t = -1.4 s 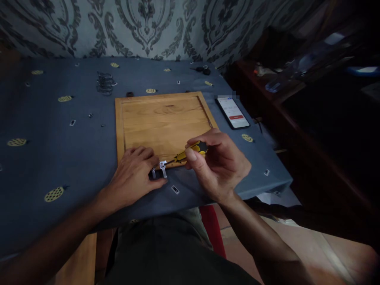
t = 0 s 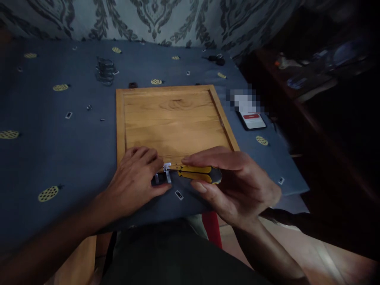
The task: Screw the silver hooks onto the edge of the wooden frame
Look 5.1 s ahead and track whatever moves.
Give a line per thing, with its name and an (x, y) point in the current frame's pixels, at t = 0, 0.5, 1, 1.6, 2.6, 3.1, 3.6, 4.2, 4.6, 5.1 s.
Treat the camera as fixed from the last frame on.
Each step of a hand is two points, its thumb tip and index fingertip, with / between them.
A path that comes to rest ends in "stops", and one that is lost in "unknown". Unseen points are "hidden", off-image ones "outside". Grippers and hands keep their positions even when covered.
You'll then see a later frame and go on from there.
yellow and black screwdriver: (193, 172) (188, 173) (203, 175) (222, 177) (205, 142) (181, 130) stops
left hand: (168, 180)/(162, 171) (168, 179)/(162, 172) (166, 179)/(161, 171) (166, 180)/(160, 170) (117, 121)/(118, 122) (74, 104)/(67, 99) (73, 112)/(65, 106) (62, 112)/(52, 107) (73, 89)/(63, 83) (99, 80)/(95, 74)

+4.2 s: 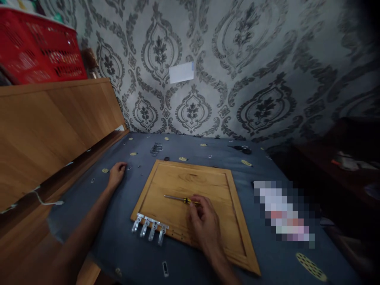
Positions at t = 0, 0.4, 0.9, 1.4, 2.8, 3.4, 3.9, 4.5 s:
silver metal hook: hidden hidden hidden hidden hidden (145, 151) (162, 210) (173, 222)
left hand: (129, 164)/(126, 160) (139, 154)/(137, 151) (153, 151)/(152, 148) (153, 152)/(152, 149) unknown
right hand: (191, 202)/(188, 201) (190, 200)/(190, 201) (187, 197)/(192, 199) (186, 196)/(192, 199) (186, 196)/(192, 199) (185, 197)/(189, 198) (171, 213)/(163, 203) (175, 232)/(172, 235)

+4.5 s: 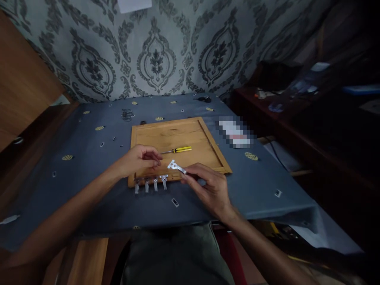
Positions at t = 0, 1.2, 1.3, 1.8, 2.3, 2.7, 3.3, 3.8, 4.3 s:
silver metal hook: (176, 167) (182, 171) (183, 172) (182, 175) (176, 179) stops
left hand: (158, 164)/(159, 161) (111, 149)/(113, 151) (112, 149)/(114, 150) (123, 144)/(125, 145) (141, 150)/(142, 152) (165, 168)/(169, 172) (168, 172)/(171, 176) stops
right hand: (182, 173)/(179, 176) (185, 178)/(185, 178) (185, 178)/(185, 178) (182, 181)/(183, 184) (177, 185)/(176, 190) (173, 187)/(172, 192) stops

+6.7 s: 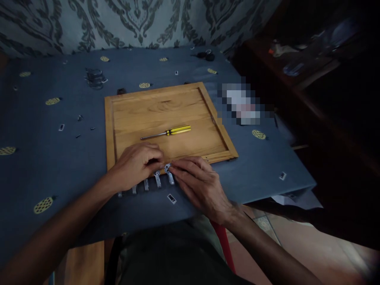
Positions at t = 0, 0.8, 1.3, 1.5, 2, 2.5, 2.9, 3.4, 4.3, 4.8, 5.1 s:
yellow and black screwdriver: (168, 132) (168, 132) (168, 132) (168, 132) (168, 132) (168, 132) (168, 132) (168, 132) (168, 132) (177, 129) (228, 132)
left hand: (162, 162)/(157, 169) (157, 161)/(161, 169) (158, 164)/(162, 174) (166, 176)/(166, 163) (168, 183)/(168, 149) (166, 180)/(167, 152) (167, 180)/(167, 151) (167, 181)/(166, 153) (167, 181)/(167, 153) (166, 180)/(167, 154) (167, 182)/(167, 158)
right hand: (176, 175)/(165, 170) (176, 177)/(162, 174) (175, 177)/(164, 173) (174, 177)/(164, 173) (173, 177)/(163, 174) (173, 176)/(164, 172) (179, 174)/(167, 168) (182, 149)/(170, 146) (185, 152)/(170, 150) (181, 130)/(181, 130) (245, 120)/(247, 122)

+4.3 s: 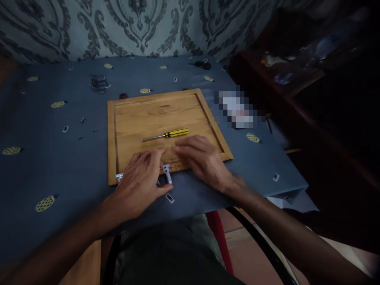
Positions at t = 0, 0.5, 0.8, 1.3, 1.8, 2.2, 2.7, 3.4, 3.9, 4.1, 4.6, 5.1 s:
yellow and black screwdriver: (167, 135) (175, 131) (219, 134) (219, 157) (196, 157) (191, 160) (192, 170) (187, 175) (189, 171) (188, 171) (191, 173) (198, 178)
left hand: (166, 181)/(165, 154) (165, 181)/(165, 155) (166, 182)/(166, 159) (164, 181)/(164, 159) (164, 181)/(164, 159) (164, 180)/(164, 162) (165, 181)/(166, 160) (95, 151)/(93, 146) (69, 143)/(65, 143) (71, 141)/(68, 141) (77, 143)/(82, 133) (79, 144)/(83, 144)
right hand: (183, 153)/(168, 151) (179, 132)/(179, 133) (233, 124)/(237, 125) (300, 95)/(243, 161) (216, 109)/(214, 157) (202, 120)/(204, 160) (205, 135)/(206, 174) (204, 141)/(206, 179) (207, 138)/(207, 175) (209, 138)/(203, 177) (207, 139)/(203, 177) (207, 140)/(203, 177)

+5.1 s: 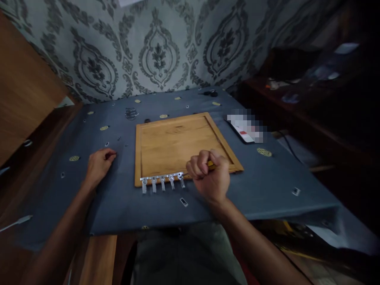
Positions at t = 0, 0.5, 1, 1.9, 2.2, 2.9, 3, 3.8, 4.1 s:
small dark screw: hidden (115, 157) (142, 162) (180, 173) hidden hidden hidden hidden hidden
left hand: (116, 154)/(117, 155) (114, 156)/(113, 158) (141, 161)/(140, 164) (178, 175)/(181, 178) (179, 176)/(182, 177) (185, 176)/(183, 177) (184, 175)/(183, 178) (182, 184)/(174, 178) (185, 191)/(179, 180)

